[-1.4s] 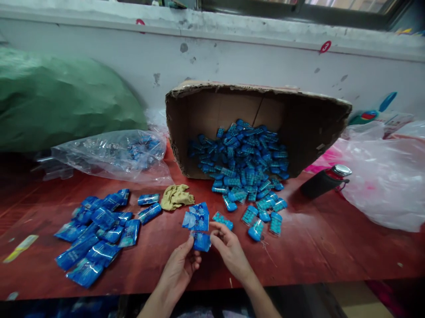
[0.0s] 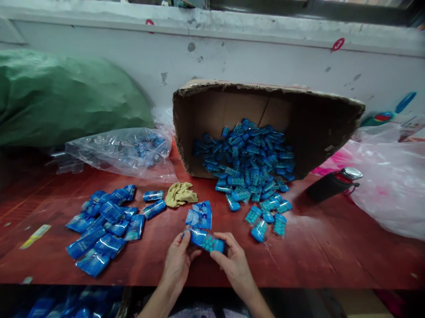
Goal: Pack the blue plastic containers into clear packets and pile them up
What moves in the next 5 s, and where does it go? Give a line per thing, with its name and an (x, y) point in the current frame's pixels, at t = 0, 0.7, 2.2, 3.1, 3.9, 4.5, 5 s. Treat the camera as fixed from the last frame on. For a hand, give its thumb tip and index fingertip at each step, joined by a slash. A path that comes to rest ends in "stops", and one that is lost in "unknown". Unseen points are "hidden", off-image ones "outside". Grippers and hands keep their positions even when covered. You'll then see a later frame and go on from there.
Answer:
blue printed packet sleeve: (198, 237) (202, 246) (207, 248) hidden hidden hidden hidden
blue plastic container: (212, 244) (206, 251) (210, 252) hidden hidden hidden hidden
small filled blue packet: (153, 195) (153, 195) (153, 195) (154, 195) (125, 213) stops
small filled blue packet: (154, 209) (154, 209) (154, 209) (156, 206) (133, 221) stops
left hand: (193, 232)/(192, 233) (200, 236)/(205, 231) (207, 240)/(213, 237) (159, 207)/(149, 194) (172, 216)/(169, 202) (197, 226)/(188, 215) (199, 228)/(199, 232)
right hand: (214, 249)/(214, 236) (212, 256)/(214, 226) (215, 259)/(212, 228) (201, 219)/(199, 208) (197, 205)/(193, 198) (207, 221)/(203, 221) (204, 230)/(202, 220)

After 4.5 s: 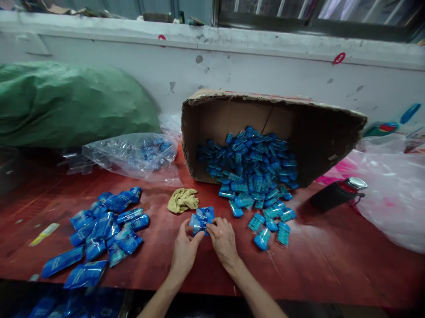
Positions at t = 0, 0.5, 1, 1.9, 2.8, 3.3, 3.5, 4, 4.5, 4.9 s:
blue printed packet sleeve: (199, 226) (200, 234) (200, 236) (204, 234) (204, 237) (203, 239) (204, 241) (204, 241) (199, 241) (204, 239)
blue plastic container: (262, 238) (262, 238) (262, 238) (262, 238) (223, 244) (221, 245) (218, 245) (221, 247) (211, 251) (212, 249)
left hand: (201, 230)/(191, 219) (202, 233)/(202, 237) (205, 230)/(204, 235) (202, 233)/(201, 239) (201, 234)/(202, 243) (200, 234)/(201, 243) (200, 235)/(201, 242) (199, 235)/(201, 241) (202, 237)/(202, 239) (204, 236)/(205, 237)
right hand: (210, 226)/(206, 226) (207, 235)/(206, 225) (208, 230)/(208, 240) (235, 230)/(234, 231) (221, 247)/(219, 237) (222, 251)/(215, 240) (222, 249)/(216, 242) (221, 247)/(217, 237) (212, 258)/(206, 240) (217, 255)/(212, 244)

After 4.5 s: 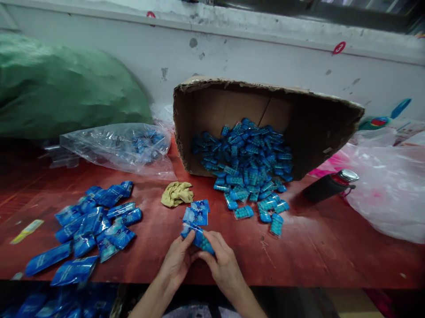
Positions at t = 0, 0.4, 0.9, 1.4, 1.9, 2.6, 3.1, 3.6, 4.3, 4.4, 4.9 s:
blue printed packet sleeve: (193, 234) (198, 232) (205, 242) (209, 244) (205, 241) (200, 242) (171, 229) (144, 217) stops
blue plastic container: (205, 244) (206, 242) (208, 249) (211, 248) (208, 246) (204, 245) (172, 231) (144, 217) stops
blue printed packet sleeve: hidden hidden hidden hidden hidden hidden hidden hidden (197, 217) (195, 217) (198, 228)
left hand: (196, 231)/(197, 232) (198, 229)/(199, 230) (205, 238)/(211, 232) (210, 241)/(215, 239) (208, 241)/(213, 237) (204, 241)/(210, 237) (156, 222)/(158, 218) (176, 195)/(176, 185) (185, 223)/(180, 216) (192, 226)/(186, 221) (198, 228)/(199, 229)
right hand: (206, 251)/(200, 233) (211, 248)/(206, 237) (209, 267)/(214, 222) (213, 259)/(212, 225) (213, 254)/(209, 233) (208, 251)/(206, 230) (205, 223)/(203, 215) (182, 195)/(183, 192) (204, 216)/(202, 220) (205, 218)/(203, 221) (202, 224)/(199, 227)

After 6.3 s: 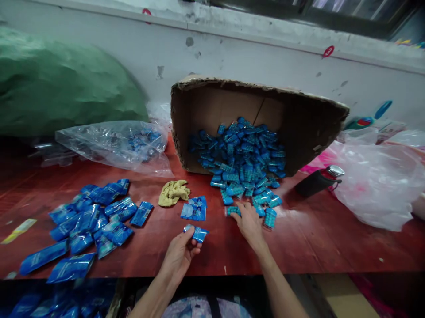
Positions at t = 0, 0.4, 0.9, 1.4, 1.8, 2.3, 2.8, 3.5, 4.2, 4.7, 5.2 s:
blue printed packet sleeve: (196, 234) (194, 229) (191, 227) (190, 228) (193, 227) (198, 230) (197, 230) (203, 236) (179, 223) (141, 213) (141, 213)
blue plastic container: (233, 211) (222, 223) (214, 231) (210, 240) (212, 239) (213, 235) (205, 233) (205, 241) (179, 222) (141, 213) (141, 213)
crumpled yellow cloth: (173, 193) (173, 193) (173, 193) (173, 193) (173, 193) (173, 193) (173, 193) (173, 193) (173, 193) (173, 193) (180, 187)
left hand: (195, 227)/(193, 235) (191, 226)/(191, 232) (190, 224)/(190, 227) (190, 224)/(191, 224) (192, 224)/(193, 224) (198, 226)/(200, 227) (199, 226)/(202, 224) (203, 231)/(210, 225) (170, 221)/(181, 219) (177, 204)/(174, 196) (184, 193)/(176, 183)
right hand: (236, 212)/(236, 204) (223, 220)/(222, 218) (219, 224)/(216, 223) (210, 236)/(210, 231) (212, 236)/(212, 230) (213, 232)/(211, 226) (212, 231)/(210, 224) (206, 256)/(205, 217) (208, 240)/(205, 220) (201, 211)/(199, 209) (204, 209)/(203, 214)

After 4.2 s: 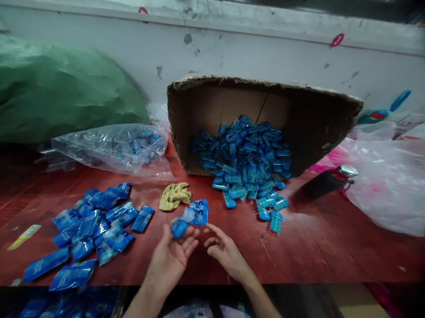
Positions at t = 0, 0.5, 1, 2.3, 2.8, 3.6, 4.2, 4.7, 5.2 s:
blue printed packet sleeve: (179, 228) (141, 219) stops
blue plastic container: (179, 228) (141, 219) stops
blue printed packet sleeve: hidden hidden hidden (197, 224) (194, 230) (195, 227) (194, 226) (193, 229) (191, 231)
blue plastic container: (228, 200) (228, 200) (228, 200) (228, 200) (225, 200) (214, 231) (213, 232) (212, 233) (213, 236)
left hand: (170, 227)/(181, 225) (177, 210)/(174, 201) (184, 198)/(176, 187) (199, 220)/(200, 224) (193, 225)/(193, 233) (190, 221)/(192, 228) (187, 220)/(189, 224) stops
right hand: (209, 248)/(206, 225) (202, 215)/(200, 213) (206, 213)/(205, 218) (204, 220)/(204, 231) (227, 207)/(227, 203) (218, 236)/(215, 229) stops

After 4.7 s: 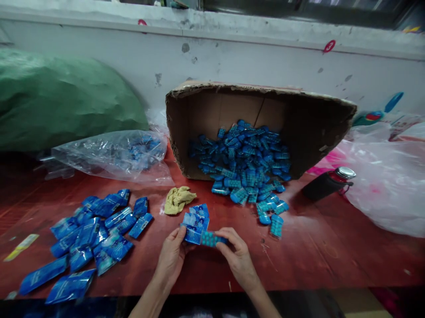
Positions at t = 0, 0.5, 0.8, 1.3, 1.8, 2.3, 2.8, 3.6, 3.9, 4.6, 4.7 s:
blue printed packet sleeve: (193, 235) (192, 237) (195, 239) (194, 240) (196, 242) (199, 241) (200, 240) (203, 247) (201, 242) (122, 220) (122, 220)
blue plastic container: (212, 239) (213, 242) (215, 242) (213, 246) (216, 246) (210, 246) (204, 246) (207, 251) (205, 244) hidden hidden
left hand: (188, 227)/(190, 231) (187, 227)/(189, 232) (190, 231)/(192, 240) (189, 231)/(192, 239) (190, 233)/(191, 237) (196, 235)/(195, 236) (200, 236)/(202, 236) (205, 244)/(209, 245) (204, 243)/(209, 242) (176, 232)/(176, 229) (183, 232)/(181, 229)
right hand: (219, 243)/(214, 237) (218, 240)/(216, 234) (220, 237)/(217, 233) (219, 239)/(216, 236) (220, 244)/(219, 238) (211, 252)/(209, 243) (208, 253)/(207, 241) (211, 253)/(208, 238) (205, 262)/(204, 232) (205, 223)/(203, 224) (205, 223)/(203, 225)

